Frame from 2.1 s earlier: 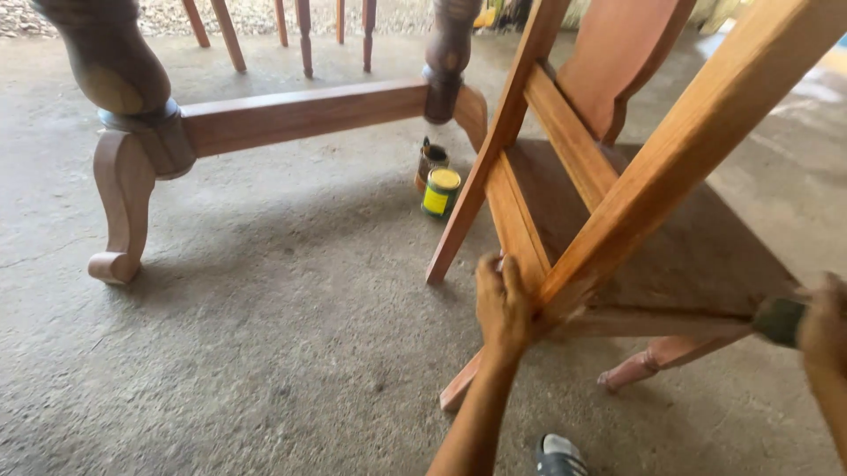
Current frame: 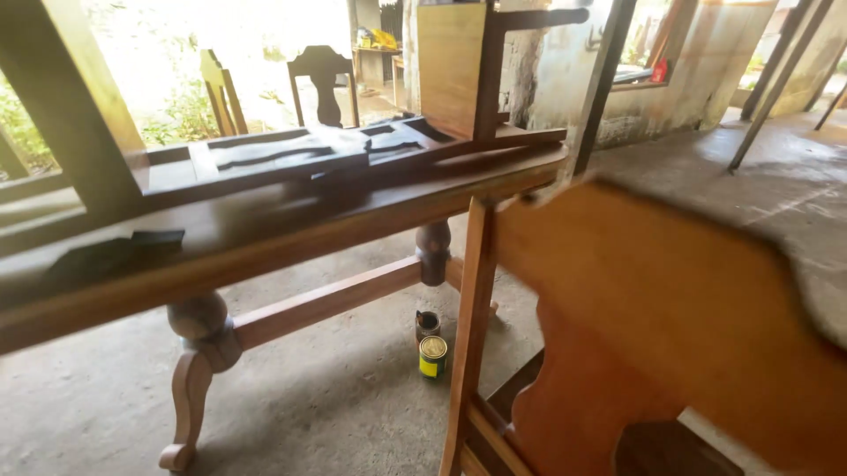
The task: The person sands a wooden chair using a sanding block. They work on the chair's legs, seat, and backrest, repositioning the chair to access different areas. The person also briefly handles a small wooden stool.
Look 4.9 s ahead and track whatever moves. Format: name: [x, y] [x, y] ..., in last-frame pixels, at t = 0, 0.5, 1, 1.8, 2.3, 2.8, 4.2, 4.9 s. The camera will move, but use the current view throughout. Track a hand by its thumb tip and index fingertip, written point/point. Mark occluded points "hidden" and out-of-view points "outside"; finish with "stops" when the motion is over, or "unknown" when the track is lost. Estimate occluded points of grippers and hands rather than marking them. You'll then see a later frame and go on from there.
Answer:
wooden chair with carved backrest: [622, 383] [622, 383] [622, 383] [663, 441] [662, 431] [600, 408] [640, 430] [646, 436]
dark folded sandpaper pad: hidden hidden outside [724, 144] outside [768, 166] outside outside

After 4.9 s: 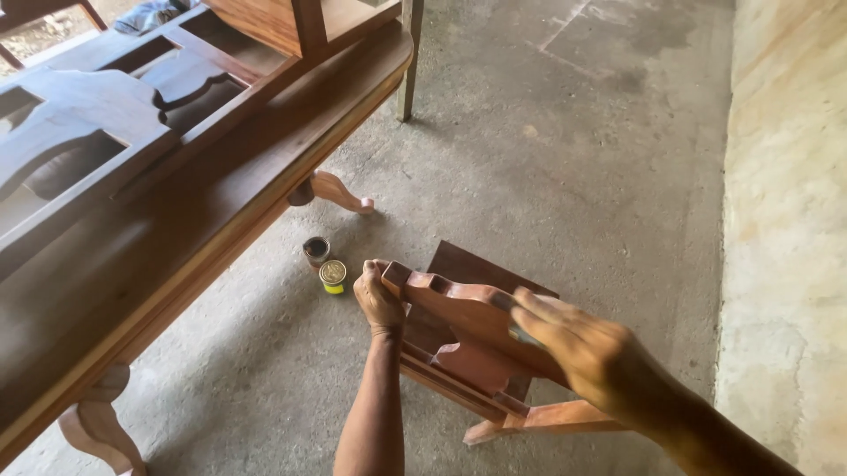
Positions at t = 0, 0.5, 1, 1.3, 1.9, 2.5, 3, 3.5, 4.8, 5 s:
wooden chair with carved backrest: [483, 350] [487, 341] [487, 338] [491, 348] [485, 348] [485, 344] [485, 351] [488, 351] [504, 362] [516, 359]
dark folded sandpaper pad: [524, 328] [559, 338] [548, 337] [505, 287] [503, 286] [487, 285] [485, 284] [486, 310] [519, 279] [546, 322]
right hand: [552, 335]/[528, 310] [576, 355]/[557, 324] [557, 362]/[543, 321] [482, 323]/[460, 296] [472, 314]/[452, 290] [465, 307]/[446, 292] [461, 313]/[437, 300] [511, 311]/[482, 298] [507, 353]/[489, 325] [571, 365]/[542, 339]

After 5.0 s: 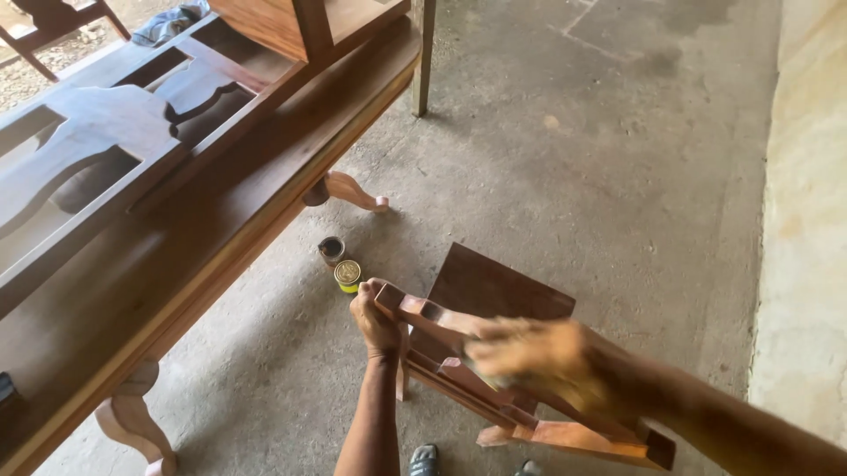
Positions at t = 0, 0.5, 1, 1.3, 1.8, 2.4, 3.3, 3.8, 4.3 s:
wooden chair with carved backrest: [503, 383] [567, 350] [597, 349] [557, 332] [579, 296] [551, 331] [540, 339] [557, 347] [573, 356]
dark folded sandpaper pad: [496, 364] [575, 337] [548, 337] [571, 352] [610, 378] [656, 408] [677, 401] [689, 383] [690, 413]
left hand: [363, 285]/[395, 293] [443, 335]/[418, 321] [652, 361]/[555, 360] [615, 350]/[538, 355] [662, 343]/[582, 353] [609, 399]/[618, 420] [564, 417]/[563, 431] [584, 421]/[581, 429] [593, 424]/[591, 430]
right hand: [516, 411]/[490, 381] [586, 362]/[577, 367] [567, 346]/[553, 355] [521, 298]/[506, 315] [537, 309]/[542, 324] [680, 403]/[700, 439] [705, 436]/outside [708, 433]/[729, 470] [717, 451]/outside

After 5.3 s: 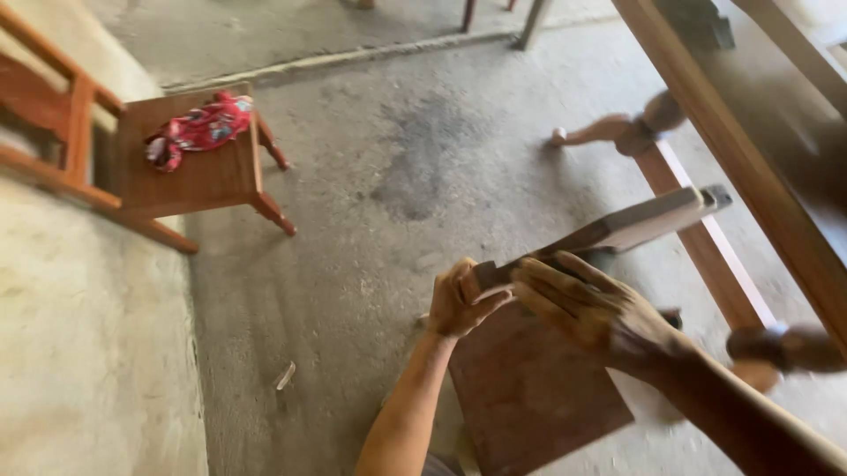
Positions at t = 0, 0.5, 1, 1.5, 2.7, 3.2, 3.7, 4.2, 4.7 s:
wooden chair with carved backrest: [549, 337] [594, 334] [585, 325] [591, 316] [591, 315] [596, 303] stops
dark folded sandpaper pad: [569, 267] [564, 252] [547, 261] [562, 267] [531, 273] [527, 267] [550, 291] [538, 269] [557, 291]
left hand: [510, 295]/[481, 282] [442, 269]/[469, 282] [451, 269]/[473, 289] [452, 273]/[472, 293] [453, 269]/[472, 271] [452, 269]/[468, 257] [457, 276]/[469, 262] [459, 275]/[476, 262] [455, 279]/[472, 269]
right hand: [549, 314]/[520, 284] [529, 308]/[509, 287] [504, 288]/[496, 275] [506, 289]/[510, 295] [502, 321]/[483, 316] [501, 317]/[487, 314] [514, 321]/[492, 314] [498, 303]/[482, 296] [532, 331]/[506, 313]

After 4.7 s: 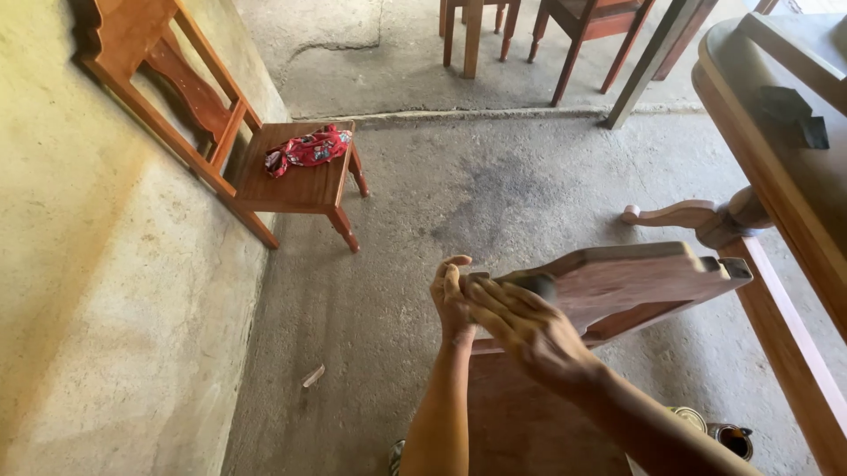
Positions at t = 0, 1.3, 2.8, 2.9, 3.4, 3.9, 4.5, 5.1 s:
wooden chair with carved backrest: [582, 331] [560, 355] [575, 363] [580, 362] [590, 388] [587, 393] [575, 389] [575, 376]
dark folded sandpaper pad: [529, 287] [545, 292] [606, 267] [638, 263] [614, 303] [583, 303] [556, 279] [560, 268]
left hand: [451, 267]/[469, 263] [449, 272]/[464, 266] [463, 278]/[481, 279] [469, 274]/[486, 277] [464, 276]/[481, 268] [448, 286]/[465, 278] [441, 284]/[453, 274] [441, 279]/[455, 272]
right hand: [497, 318]/[477, 292] [509, 330]/[493, 309] [568, 307]/[545, 289] [600, 318]/[575, 303] [566, 340]/[547, 333] [542, 345]/[529, 331] [513, 309]/[501, 294] [516, 306]/[511, 299]

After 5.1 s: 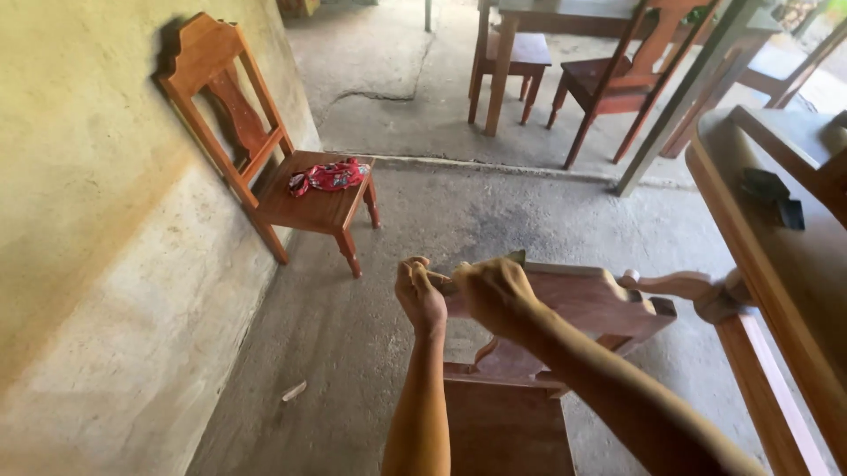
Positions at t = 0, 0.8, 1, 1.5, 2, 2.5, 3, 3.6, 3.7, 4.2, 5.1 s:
wooden chair with carved backrest: [523, 364] [511, 355] [517, 353] [528, 357] [536, 355] [539, 350] [536, 354] [528, 356] [528, 363] [519, 353] [532, 348]
dark folded sandpaper pad: [512, 262] [540, 251] hidden hidden hidden hidden hidden [523, 272] [495, 280] [532, 278] [633, 284]
right hand: [474, 292]/[470, 287] [510, 272]/[494, 260] [488, 273]/[477, 262] [477, 297]/[478, 292] [508, 296]/[495, 287] [541, 281]/[518, 270] [519, 291]/[493, 280] [503, 301]/[475, 283] [487, 300]/[465, 285] [502, 318]/[484, 299] [637, 295]/[622, 280]

